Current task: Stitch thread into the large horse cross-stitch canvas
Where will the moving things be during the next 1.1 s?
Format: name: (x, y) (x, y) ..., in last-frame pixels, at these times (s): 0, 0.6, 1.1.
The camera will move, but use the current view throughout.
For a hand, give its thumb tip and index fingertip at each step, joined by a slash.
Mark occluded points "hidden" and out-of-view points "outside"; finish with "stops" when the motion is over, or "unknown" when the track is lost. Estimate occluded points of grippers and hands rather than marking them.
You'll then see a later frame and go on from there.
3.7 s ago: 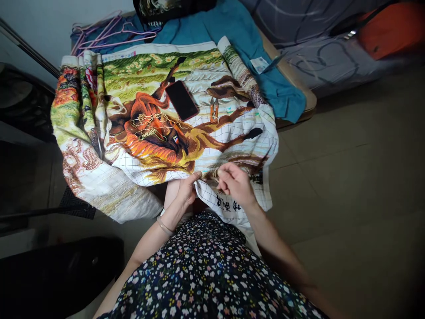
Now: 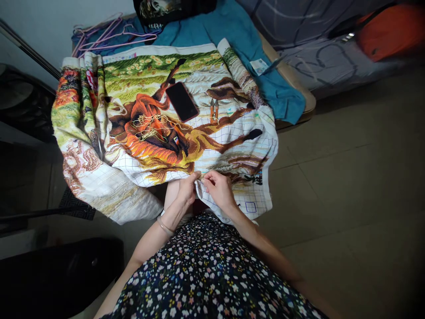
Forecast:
needle with pale thread: (202, 178) (206, 172) (215, 179)
right hand: (203, 179)/(204, 183) (209, 166)/(209, 168) (214, 172)/(214, 176)

